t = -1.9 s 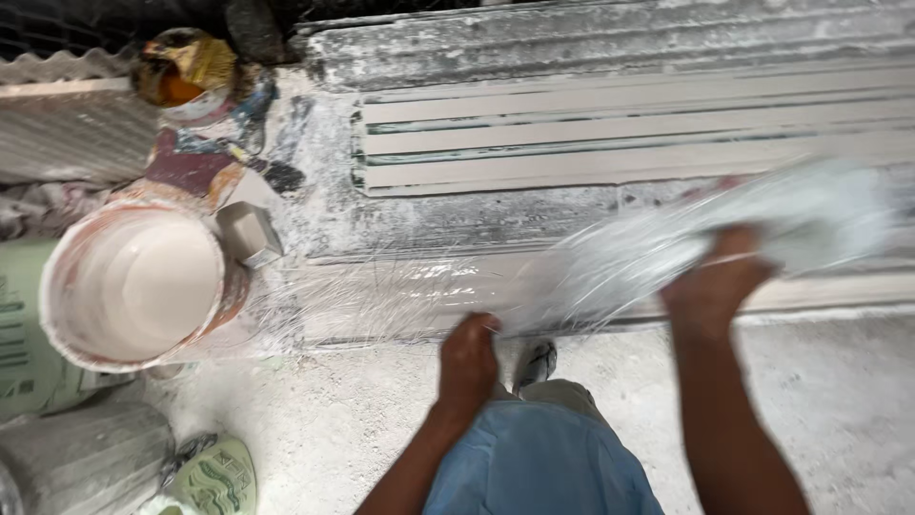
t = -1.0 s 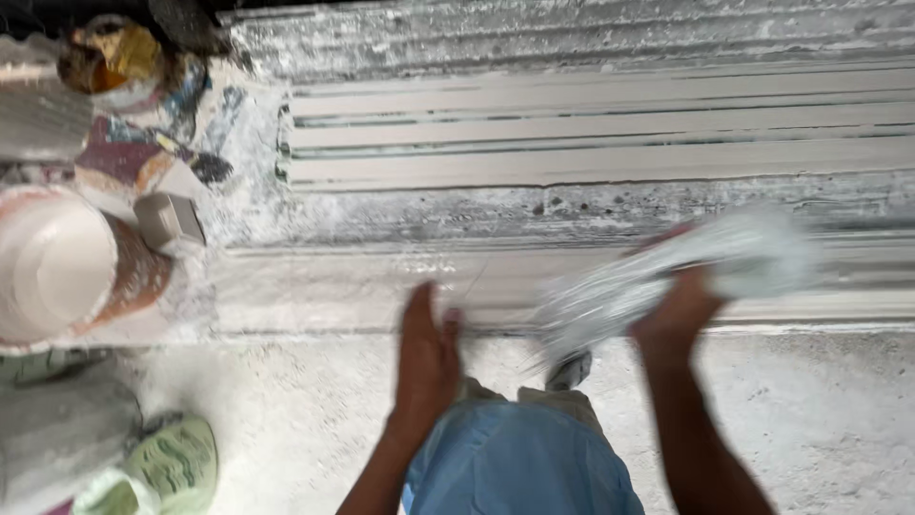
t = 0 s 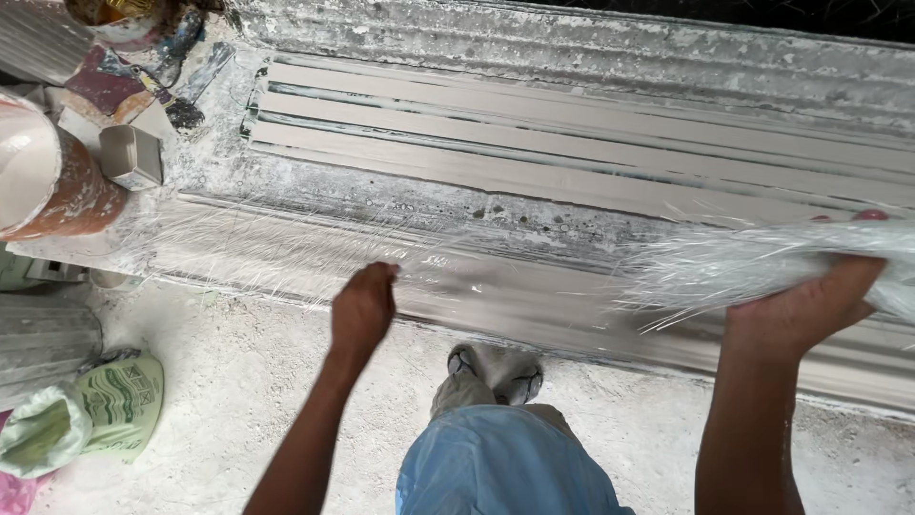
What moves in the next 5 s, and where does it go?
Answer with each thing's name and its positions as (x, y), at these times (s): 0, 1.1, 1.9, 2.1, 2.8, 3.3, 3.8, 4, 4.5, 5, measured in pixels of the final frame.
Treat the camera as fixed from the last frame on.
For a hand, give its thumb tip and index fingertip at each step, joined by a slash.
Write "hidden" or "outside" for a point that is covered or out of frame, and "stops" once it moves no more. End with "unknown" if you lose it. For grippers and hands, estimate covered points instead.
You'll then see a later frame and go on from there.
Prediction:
bundle of white fiberglass strands: (793, 257) (714, 309) (794, 314) outside (900, 303) outside outside (896, 370) outside outside
left hand: (385, 274)/(392, 272) (454, 318)/(450, 290) (509, 345)/(519, 337) (455, 315)/(418, 295) (540, 322)/(519, 304) (553, 321)/(526, 295) (598, 341)/(607, 318) (691, 388)/(683, 347) (688, 354)/(662, 320) (686, 347)/(661, 329)
right hand: (871, 231)/(846, 236) (759, 294)/(767, 274) (825, 299)/(814, 280) outside outside/(892, 277) outside outside outside outside outside

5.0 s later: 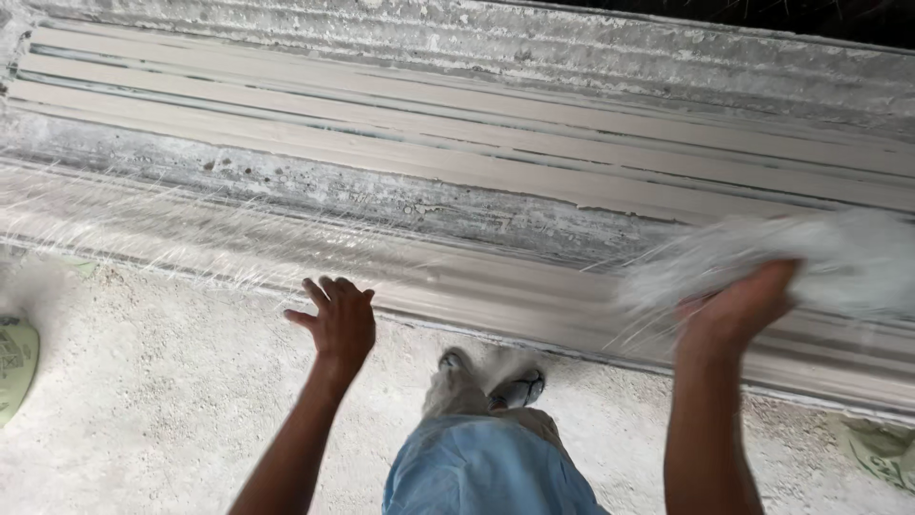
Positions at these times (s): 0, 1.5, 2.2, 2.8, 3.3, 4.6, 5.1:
bundle of white fiberglass strands: (772, 257) (779, 331) outside outside outside outside outside
left hand: (371, 286)/(359, 272) (535, 348)/(538, 353) (569, 320)/(566, 316) (636, 330)/(629, 335) (693, 370)/(682, 379) (629, 339)/(598, 318) (822, 378)/(802, 387)
right hand: (785, 258)/(753, 250) (821, 328)/(795, 294) outside outside outside outside outside

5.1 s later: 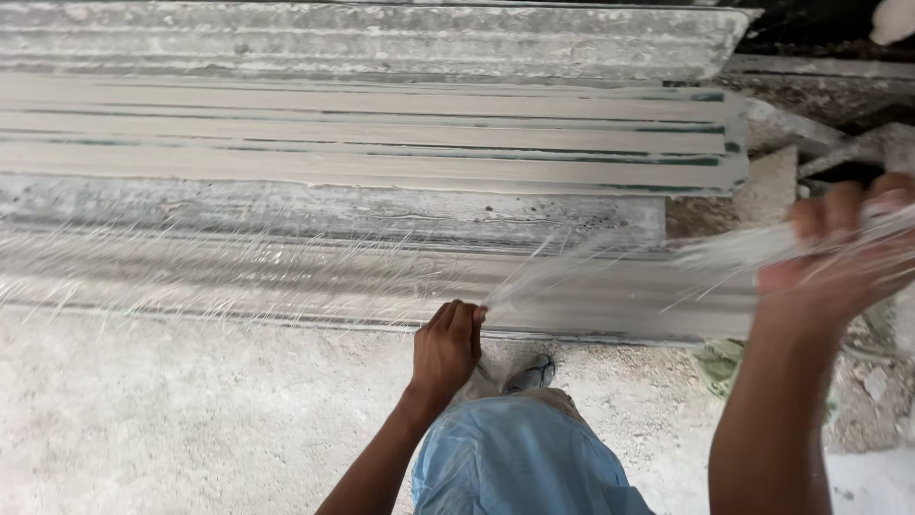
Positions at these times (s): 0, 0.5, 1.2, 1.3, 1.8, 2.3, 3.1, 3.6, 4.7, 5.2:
bundle of white fiberglass strands: (829, 240) (801, 305) outside outside outside (869, 276) outside outside outside outside
left hand: (477, 310)/(471, 320) (451, 299)/(444, 317) (497, 304)/(492, 316) (485, 304)/(473, 313) (616, 321)/(613, 325) (677, 345)/(678, 344) (679, 326)/(668, 341) (609, 308)/(600, 318) (826, 328)/(805, 326) (724, 323)/(699, 286)
right hand: (913, 220)/(874, 213) (803, 284)/(781, 259) outside outside outside (879, 271)/(850, 256) outside outside outside outside

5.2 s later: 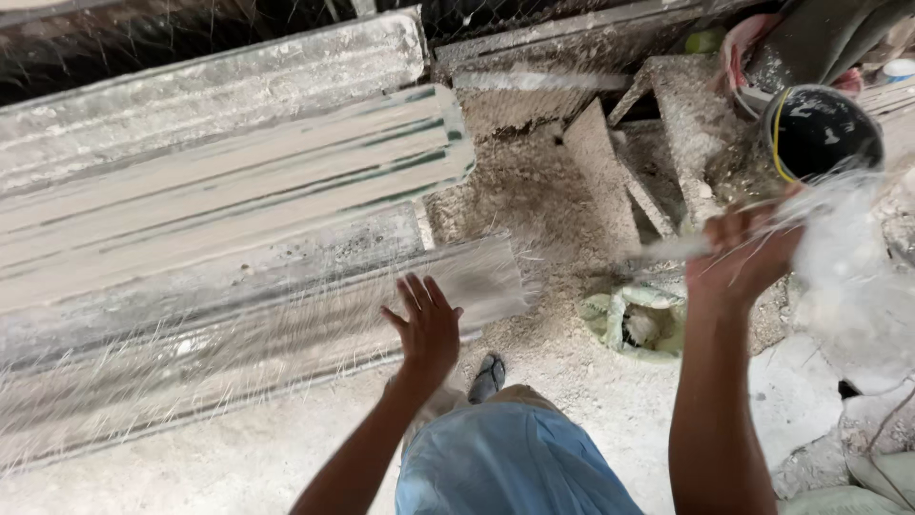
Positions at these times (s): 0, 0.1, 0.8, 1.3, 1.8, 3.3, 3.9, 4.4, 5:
bundle of white fiberglass strands: (801, 229) (732, 249) (788, 228) (605, 258) (799, 189) (515, 128) (166, 337) (32, 279) outside
left hand: (468, 305)/(442, 275) (496, 304)/(468, 275) (441, 326)/(434, 327) (514, 315)/(521, 309) (470, 282)/(459, 287) (264, 349)/(269, 345) (91, 399)/(82, 379) outside outside
right hand: (801, 205)/(767, 197) (729, 234)/(700, 219) (788, 209)/(769, 186) (628, 240)/(598, 242) (808, 176)/(780, 168) (519, 115)/(502, 130) (155, 313)/(144, 304) (2, 257)/(45, 283) outside

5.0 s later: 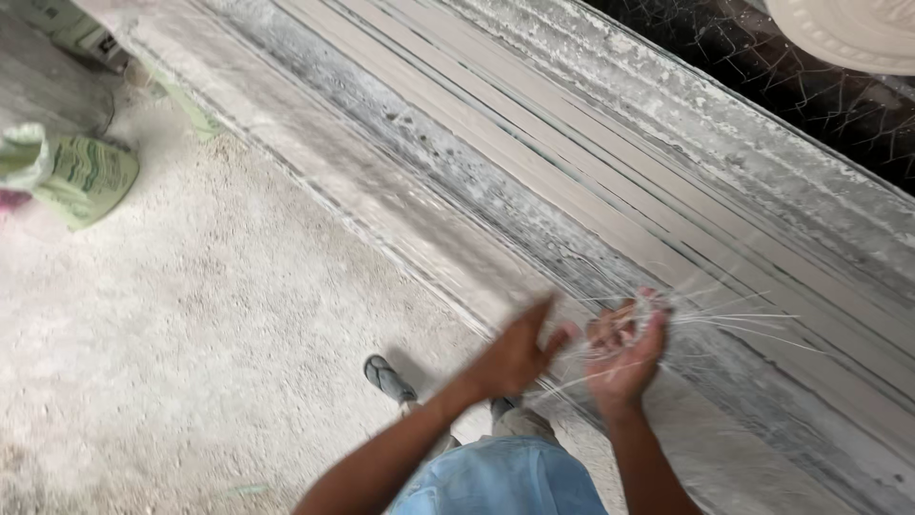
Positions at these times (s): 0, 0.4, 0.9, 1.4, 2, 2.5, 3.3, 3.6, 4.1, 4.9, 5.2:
bundle of white fiberglass strands: (643, 322) (656, 277) (401, 185) (358, 63) (233, 35) hidden hidden hidden hidden hidden hidden
left hand: (553, 322)/(541, 289) (393, 207)/(402, 204) (351, 181)/(357, 162) (232, 85)/(234, 85) (202, 36)/(213, 15) (193, 57)/(205, 46) outside outside outside outside outside
right hand: (664, 313)/(649, 294) (678, 255)/(673, 245) (425, 175)/(411, 169) (364, 47)/(359, 42) (252, 32)/(234, 30) (269, 45)/(269, 48) (215, 55)/(252, 51) (194, 54)/(219, 57) (182, 53)/(200, 57) (209, 84)/(225, 87) (221, 100)/(234, 101)

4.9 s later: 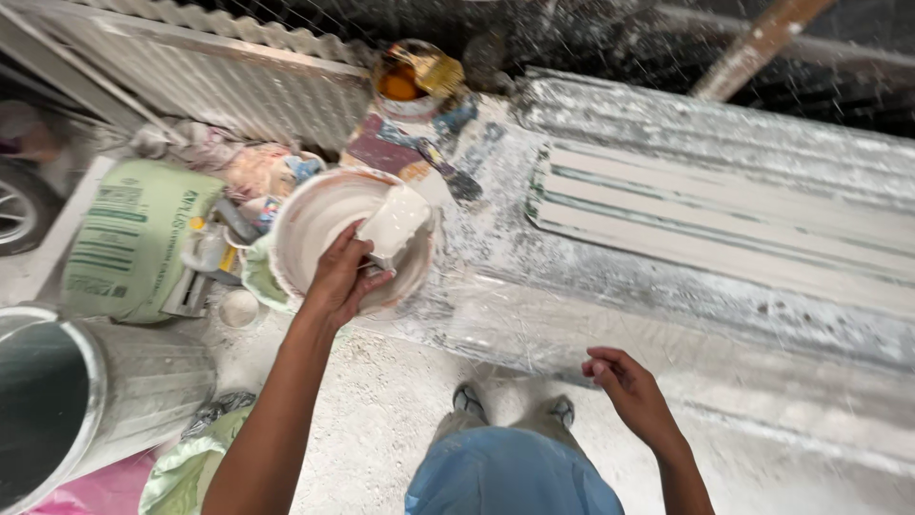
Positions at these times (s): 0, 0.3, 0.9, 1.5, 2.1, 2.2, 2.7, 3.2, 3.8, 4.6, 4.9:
small rectangular plastic scoop: (393, 226) (464, 267) (468, 304) (591, 324) outside outside outside outside outside outside outside
left hand: (370, 245)/(370, 222) (428, 280)/(433, 256) (443, 309)/(441, 290) (560, 319)/(559, 298) (888, 392)/(887, 370) outside outside outside outside outside outside
right hand: (598, 368)/(589, 355) (621, 380)/(609, 368) (655, 410)/(643, 397) (771, 466)/(756, 449) outside outside outside outside outside outside outside

